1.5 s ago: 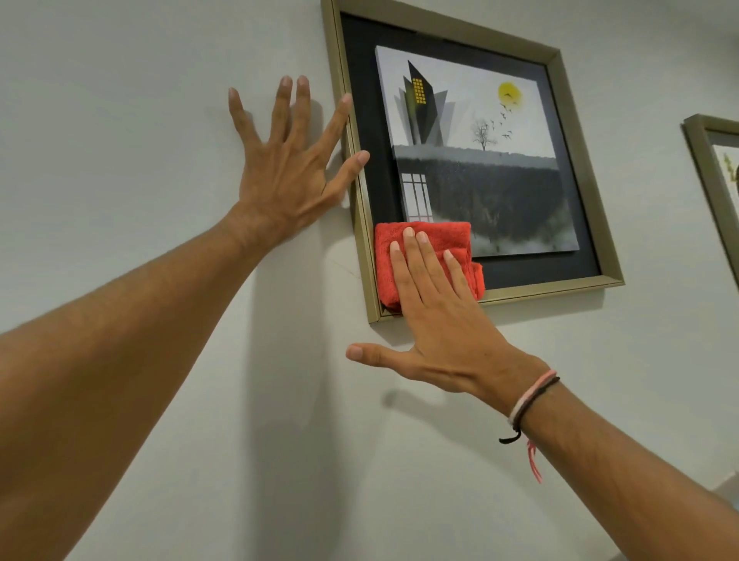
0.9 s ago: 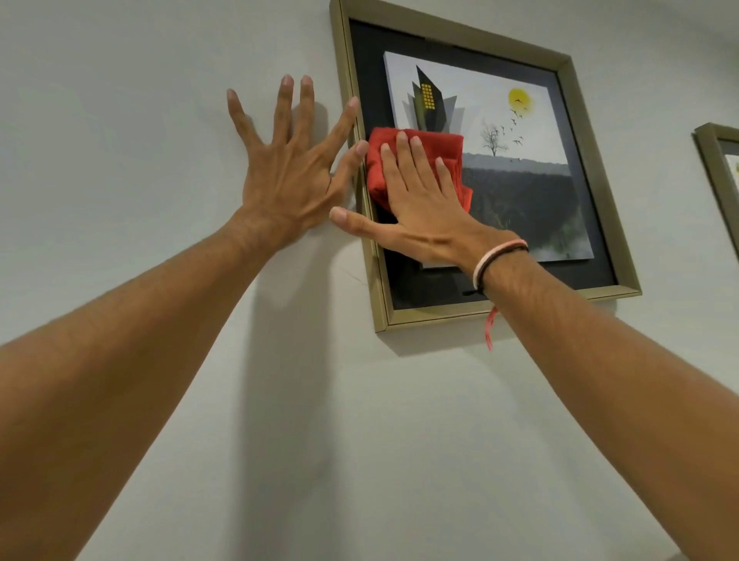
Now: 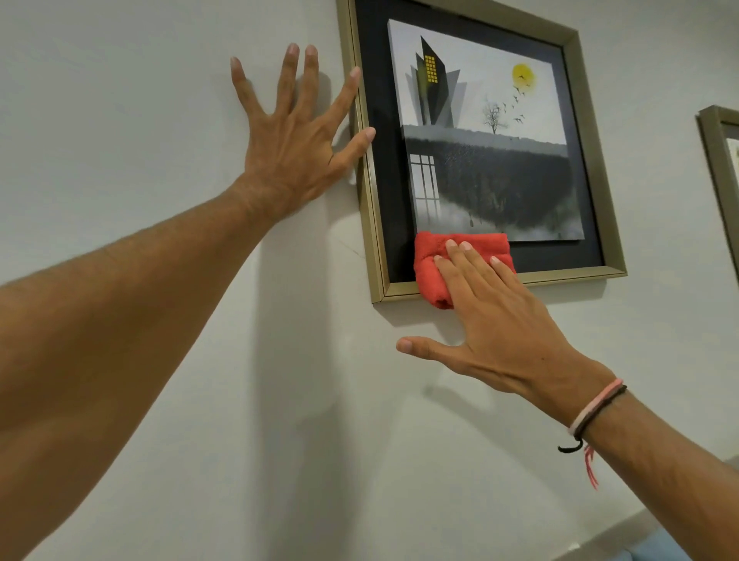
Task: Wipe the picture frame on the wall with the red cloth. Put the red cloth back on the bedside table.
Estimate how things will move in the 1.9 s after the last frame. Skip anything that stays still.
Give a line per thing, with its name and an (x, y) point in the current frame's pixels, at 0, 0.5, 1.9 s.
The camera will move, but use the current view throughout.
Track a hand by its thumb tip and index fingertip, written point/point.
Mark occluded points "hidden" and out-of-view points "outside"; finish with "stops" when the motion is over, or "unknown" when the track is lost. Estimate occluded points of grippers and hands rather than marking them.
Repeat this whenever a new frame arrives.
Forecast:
red folded cloth: (462, 266) (476, 258) hidden
right hand: (404, 341)/(439, 249) (480, 279)/(477, 263) unknown

